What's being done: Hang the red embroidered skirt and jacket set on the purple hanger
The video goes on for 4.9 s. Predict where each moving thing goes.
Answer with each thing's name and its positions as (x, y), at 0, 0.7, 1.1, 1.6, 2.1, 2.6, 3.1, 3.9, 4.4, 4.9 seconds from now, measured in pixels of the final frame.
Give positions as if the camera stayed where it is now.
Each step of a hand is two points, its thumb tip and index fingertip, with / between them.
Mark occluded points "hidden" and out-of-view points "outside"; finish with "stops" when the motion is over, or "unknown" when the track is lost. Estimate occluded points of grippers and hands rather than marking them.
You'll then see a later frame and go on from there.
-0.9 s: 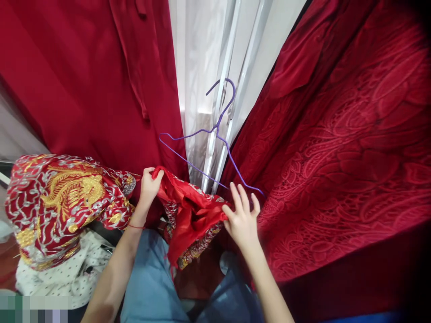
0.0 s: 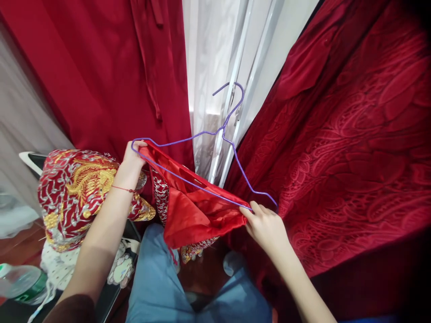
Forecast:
red embroidered skirt: (192, 208) (200, 209) (200, 210) (213, 212) (223, 221) (226, 237) (226, 222) (215, 210) (217, 203) (219, 208)
purple wire hanger: (224, 134) (228, 134) (228, 136) (223, 134) (209, 137) (219, 139) (227, 136) (232, 130) stops
right hand: (250, 213)/(243, 210) (255, 212)/(249, 207) (242, 211)/(239, 211) (279, 227)/(275, 224) (306, 239)/(302, 235) (293, 272)/(309, 280) (289, 193)/(296, 201) (239, 169)/(235, 167) (204, 144)/(201, 143) (204, 146)/(202, 146)

